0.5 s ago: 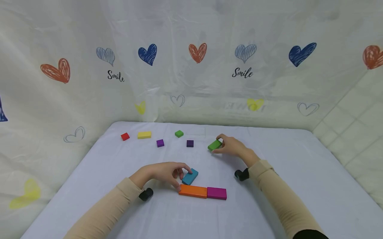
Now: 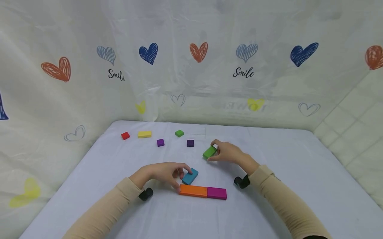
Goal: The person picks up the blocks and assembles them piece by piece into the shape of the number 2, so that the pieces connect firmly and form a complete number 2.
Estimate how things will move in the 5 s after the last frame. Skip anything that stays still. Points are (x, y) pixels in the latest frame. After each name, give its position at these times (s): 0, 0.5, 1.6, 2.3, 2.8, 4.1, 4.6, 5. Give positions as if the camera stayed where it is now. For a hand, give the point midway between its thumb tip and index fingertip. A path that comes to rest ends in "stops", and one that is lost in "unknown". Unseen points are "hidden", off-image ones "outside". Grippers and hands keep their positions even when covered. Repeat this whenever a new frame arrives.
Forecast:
long green rectangular block: (209, 153) (203, 161) (200, 163) stops
right hand: (215, 154) (209, 163) (205, 165) stops

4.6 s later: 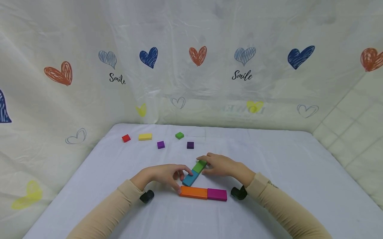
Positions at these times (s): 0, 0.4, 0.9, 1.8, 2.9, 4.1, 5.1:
small dark purple block: (190, 145) (190, 145) (190, 145) (190, 145) (190, 145) (195, 146) (202, 148)
right hand: (205, 168) (207, 168) (209, 162) (203, 145) (197, 144) (202, 148) (208, 150)

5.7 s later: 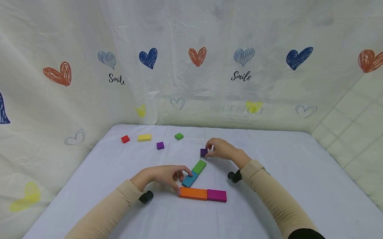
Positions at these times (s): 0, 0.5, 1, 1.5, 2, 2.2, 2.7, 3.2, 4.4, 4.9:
right hand: (211, 154) (211, 156) (211, 157) (210, 157) (210, 158) (209, 158) (210, 158) (210, 158) (213, 162) (205, 155)

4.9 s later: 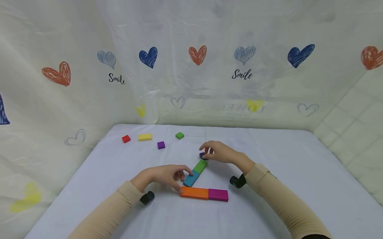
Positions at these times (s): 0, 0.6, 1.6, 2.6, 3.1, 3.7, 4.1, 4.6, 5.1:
small green square block: (180, 135) (180, 135) (180, 135) (182, 137) (183, 139) (186, 138) (188, 137) (191, 141) (194, 142)
right hand: (207, 155) (198, 141) (186, 134) (187, 137) (188, 138) (191, 139) (193, 139) (196, 142) (199, 144)

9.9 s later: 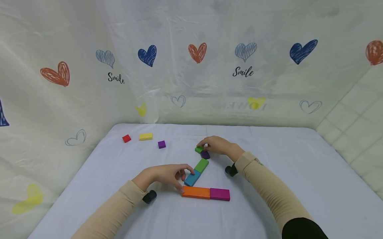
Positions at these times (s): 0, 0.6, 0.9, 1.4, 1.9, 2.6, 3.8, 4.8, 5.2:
left hand: (194, 184) (194, 184) (194, 184) (195, 183) (195, 183) (190, 166) (169, 142) (167, 144) (167, 144)
right hand: (206, 149) (208, 149) (211, 149) (213, 157) (213, 161) (211, 160) stops

